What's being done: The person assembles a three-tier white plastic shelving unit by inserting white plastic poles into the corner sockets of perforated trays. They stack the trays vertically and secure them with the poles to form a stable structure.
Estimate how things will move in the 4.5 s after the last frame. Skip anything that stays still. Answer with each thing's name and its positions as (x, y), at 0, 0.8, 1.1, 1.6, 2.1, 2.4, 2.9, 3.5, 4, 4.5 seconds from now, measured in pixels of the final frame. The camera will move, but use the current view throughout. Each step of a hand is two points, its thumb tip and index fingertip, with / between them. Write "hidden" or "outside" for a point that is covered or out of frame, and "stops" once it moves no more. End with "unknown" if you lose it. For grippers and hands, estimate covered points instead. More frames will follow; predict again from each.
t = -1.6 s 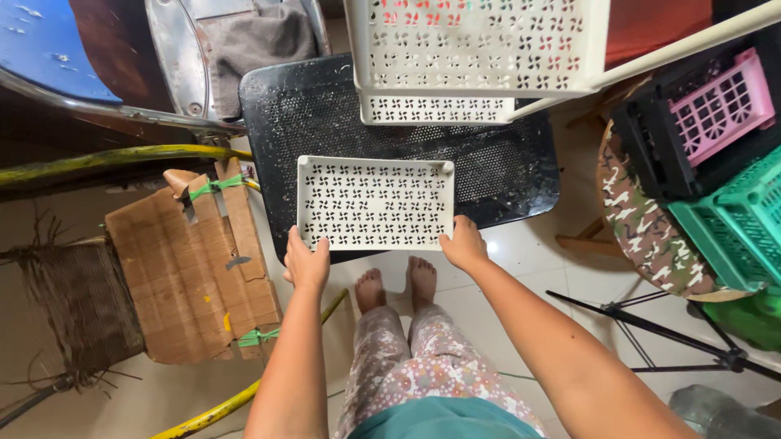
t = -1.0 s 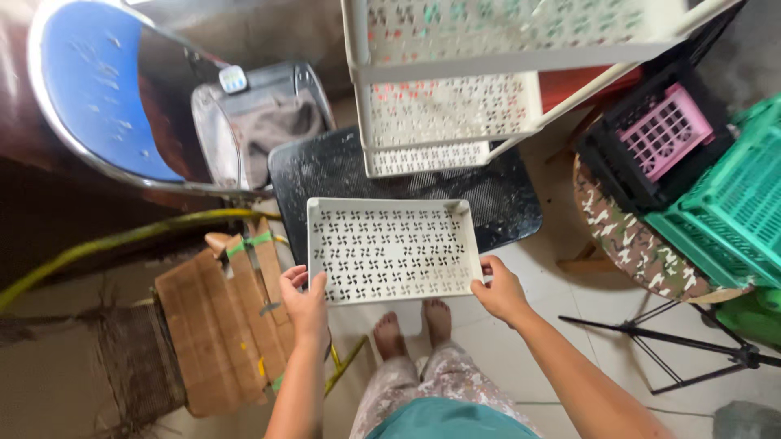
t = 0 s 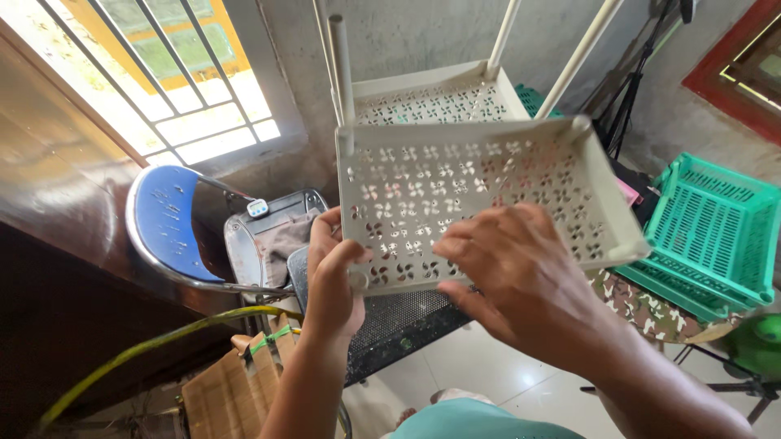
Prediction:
white perforated plastic tray: (476, 201) outside outside outside outside outside outside outside (425, 14) (410, 20)
white tiered plastic shelving unit: (433, 110) (433, 110) (433, 110) (428, 119) (435, 128) (438, 130) (437, 136) (445, 137) (463, 141) (446, 163)
left hand: (360, 249)/(355, 210) (307, 83)/(318, 59) (291, 47)/(304, 33) (298, 67)/(371, 84) (320, 42)/(362, 76) (323, 45)/(360, 74) (320, 46)/(360, 60) (319, 43)/(354, 52) (223, 35)/(247, 48) (376, 52)/(341, 17)
right hand: (443, 292)/(442, 248) (500, 43)/(469, 30) (478, 14)/outside (443, 47)/(418, 29) (429, 56)/(407, 35) outside outside outside/(387, 13) (598, 35)/(609, 9) (542, 89)/(569, 57)

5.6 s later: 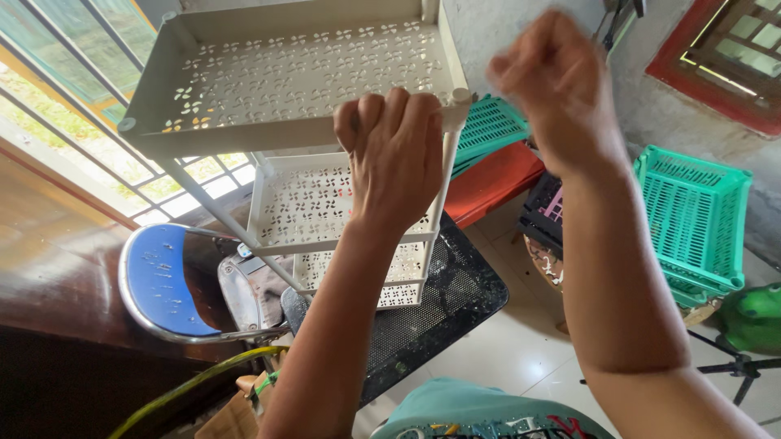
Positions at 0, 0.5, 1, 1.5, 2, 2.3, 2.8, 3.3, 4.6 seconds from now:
white perforated plastic tray: (303, 80) (303, 81) (310, 81) (318, 91) (348, 70) (370, 55) (334, 57) (336, 64) (394, 41)
white tiered plastic shelving unit: (336, 219) (332, 218) (348, 212) (356, 220) (365, 204) (391, 194) (375, 201) (373, 206) (363, 209)
left hand: (435, 118)/(435, 118) (439, 127)/(437, 121) (461, 183)/(409, 159) (453, 186)/(474, 196) (394, 185)/(422, 210) (298, 173)/(335, 193) (300, 171)/(310, 163) (284, 170)/(319, 175) (265, 180)/(302, 162)
right hand: (493, 70)/(524, 81) outside/(500, 51) outside/(502, 72) outside (519, 40)/(488, 46) (478, 106)/(474, 99) (360, 164)/(379, 145) (352, 108)/(333, 87) (148, 59)/(236, 116)

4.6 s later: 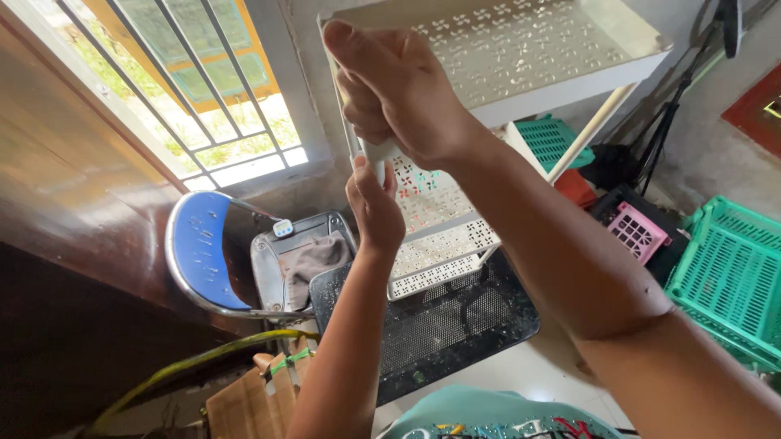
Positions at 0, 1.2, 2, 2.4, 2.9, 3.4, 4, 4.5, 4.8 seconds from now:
white perforated plastic tray: (506, 55) (446, 70) (422, 80) (417, 89) (415, 91) (441, 99) (452, 84) (442, 88) (441, 85)
white tiered plastic shelving unit: (439, 207) (421, 205) (424, 205) (422, 209) (422, 210) (434, 222) (400, 222) (384, 234) (382, 233)
left hand: (357, 164)/(389, 154) (533, 207)/(519, 170) (556, 192)/(546, 187) (554, 196)/(545, 192) (550, 200)/(543, 193) (576, 207)/(571, 180) (304, 172)/(315, 179) (294, 178)/(306, 189) (297, 177)/(305, 189)
right hand: (343, 34)/(385, 97) (470, 121)/(458, 105) (638, 8)/(657, 79) (665, 3)/(675, 80) (687, 4)/(694, 83) (452, 100)/(484, 114) (297, 14)/(353, 68) outside/(228, 63) (141, 31)/(210, 72)

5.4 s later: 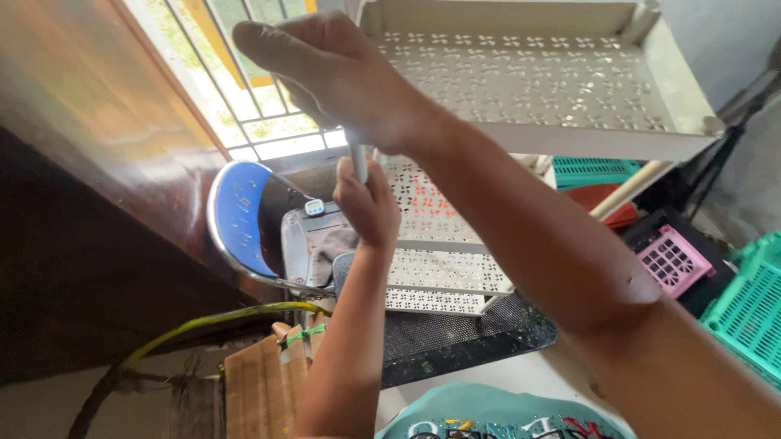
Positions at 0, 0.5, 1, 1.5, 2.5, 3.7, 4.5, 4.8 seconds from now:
white perforated plastic tray: (531, 83) (542, 71) (529, 105) hidden hidden (26, 235) outside outside
white tiered plastic shelving unit: (439, 226) (460, 208) (459, 209) (428, 220) (275, 263) (188, 309) (176, 314) (176, 314)
left hand: (364, 157)/(369, 173) (374, 174)/(341, 165) (379, 212)/(386, 225) (351, 232)/(358, 236) (191, 319)/(196, 314) (89, 370)/(104, 362) (222, 330)/(179, 285) (284, 335)/(246, 294)
right hand: (252, 27)/(306, 85) (493, 227)/(489, 250) (559, 219)/(576, 213) (531, 219)/(533, 214) (374, 230)/(378, 228) (262, 269)/(272, 267) (255, 274)/(273, 230) (312, 267)/(330, 236)

